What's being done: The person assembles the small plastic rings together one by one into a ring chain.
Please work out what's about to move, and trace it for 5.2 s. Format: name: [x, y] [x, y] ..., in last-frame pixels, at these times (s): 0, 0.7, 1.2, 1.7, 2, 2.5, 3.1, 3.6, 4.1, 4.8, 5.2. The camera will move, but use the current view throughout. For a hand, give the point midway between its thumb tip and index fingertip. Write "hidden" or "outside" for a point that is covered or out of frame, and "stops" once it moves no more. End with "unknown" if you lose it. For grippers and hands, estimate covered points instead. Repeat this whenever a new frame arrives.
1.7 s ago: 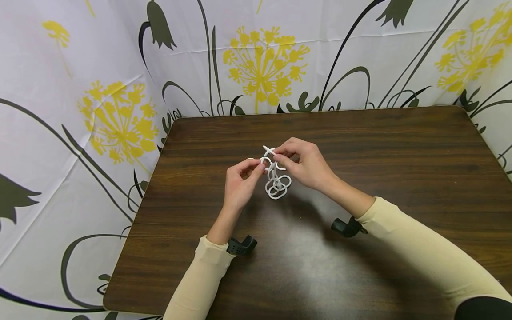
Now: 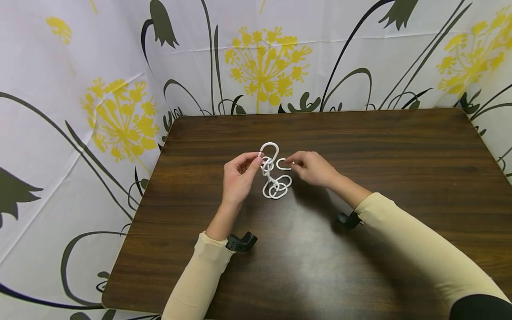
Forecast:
white plastic ring: [284, 164] [295, 166] [298, 167] [299, 141] [295, 132] [269, 149] [264, 157] [264, 158] [266, 153] stops
right hand: [278, 164] [287, 172] [291, 170] [291, 144] [290, 134] [267, 153] [262, 160] [260, 162] [262, 157] stops

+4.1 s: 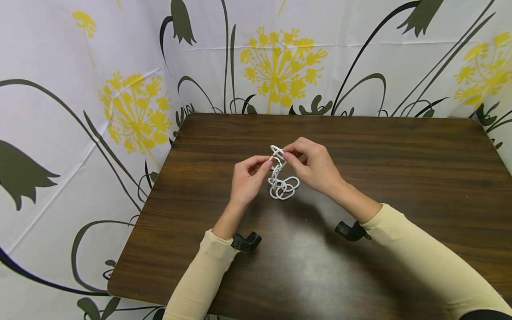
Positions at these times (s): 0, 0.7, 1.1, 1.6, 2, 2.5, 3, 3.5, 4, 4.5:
white plastic ring: hidden hidden hidden [275, 166] [279, 168] [290, 169] [292, 167] [292, 156] [293, 132] [279, 150]
right hand: [273, 156] [276, 149] [274, 152] [276, 166] [271, 173] [277, 173] [280, 172] [283, 156] [287, 132] [272, 150]

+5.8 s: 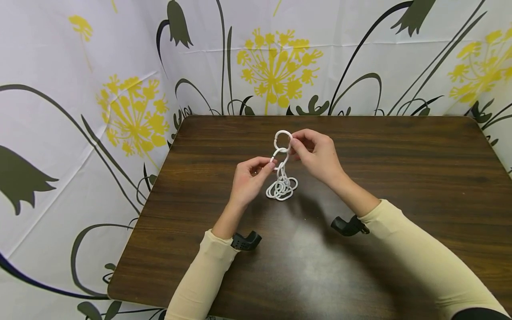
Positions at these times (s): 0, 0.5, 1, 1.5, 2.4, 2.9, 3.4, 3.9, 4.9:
white plastic ring: hidden [257, 165] [257, 165] [258, 162] [263, 147] [271, 138] [274, 136] [271, 128] [250, 127]
left hand: [265, 163] [249, 160] [252, 167] [250, 166] [250, 148] [257, 139] [261, 138] [258, 133] [239, 132]
right hand: [279, 142] [282, 141] [281, 140] [280, 136] [282, 140] [282, 146] [278, 148] [278, 148] [294, 198]

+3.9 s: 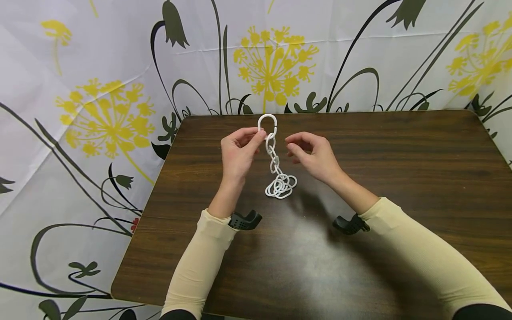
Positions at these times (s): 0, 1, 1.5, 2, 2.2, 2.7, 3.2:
white plastic ring chain: [278, 172] [276, 172] [268, 178] [280, 174] [283, 179] [294, 178] [295, 177]
white plastic ring: [267, 126] [246, 126] [232, 136] [222, 156] [222, 163] [229, 176] [226, 179]
left hand: [254, 132] [235, 132] [221, 141] [212, 159] [212, 166] [216, 176] [213, 177]
right hand: [275, 147] [293, 197] [307, 181] [329, 181] [338, 181] [355, 181] [360, 181]

